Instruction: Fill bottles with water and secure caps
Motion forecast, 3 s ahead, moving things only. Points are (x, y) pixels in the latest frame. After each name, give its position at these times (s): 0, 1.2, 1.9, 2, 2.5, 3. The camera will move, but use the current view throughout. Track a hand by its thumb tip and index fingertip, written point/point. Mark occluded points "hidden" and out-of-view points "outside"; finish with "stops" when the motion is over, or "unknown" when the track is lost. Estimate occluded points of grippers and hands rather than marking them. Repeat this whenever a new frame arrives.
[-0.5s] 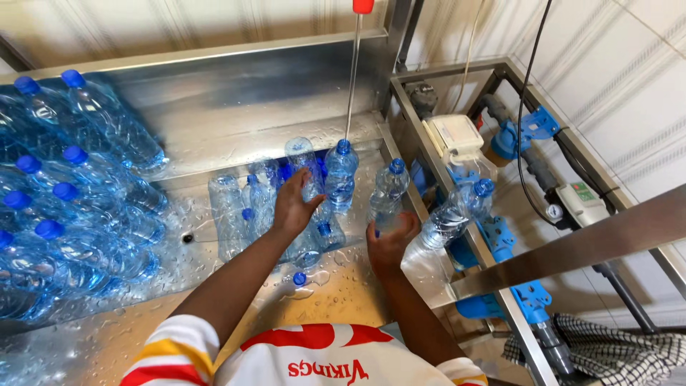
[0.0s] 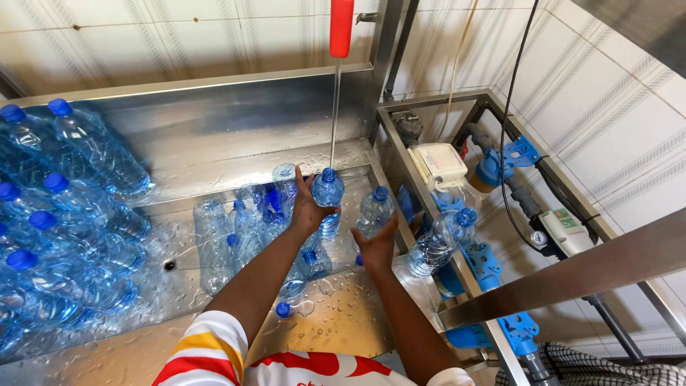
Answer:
clear blue plastic bottle: (327, 200) (327, 198) (329, 184) (320, 177) (151, 206) (117, 325)
clear blue plastic bottle: (373, 213) (367, 216) (365, 216) (357, 210) (329, 203) (331, 202)
left hand: (340, 211)/(295, 166) (343, 205)/(317, 185) (345, 186)/(315, 167) (339, 183)/(305, 166) (191, 209)/(151, 178) (139, 331)/(78, 313)
right hand: (353, 230)/(399, 211) (355, 230)/(385, 210) (355, 229)/(383, 208) (345, 226)/(370, 202) (319, 220)/(340, 193) (291, 310)/(301, 307)

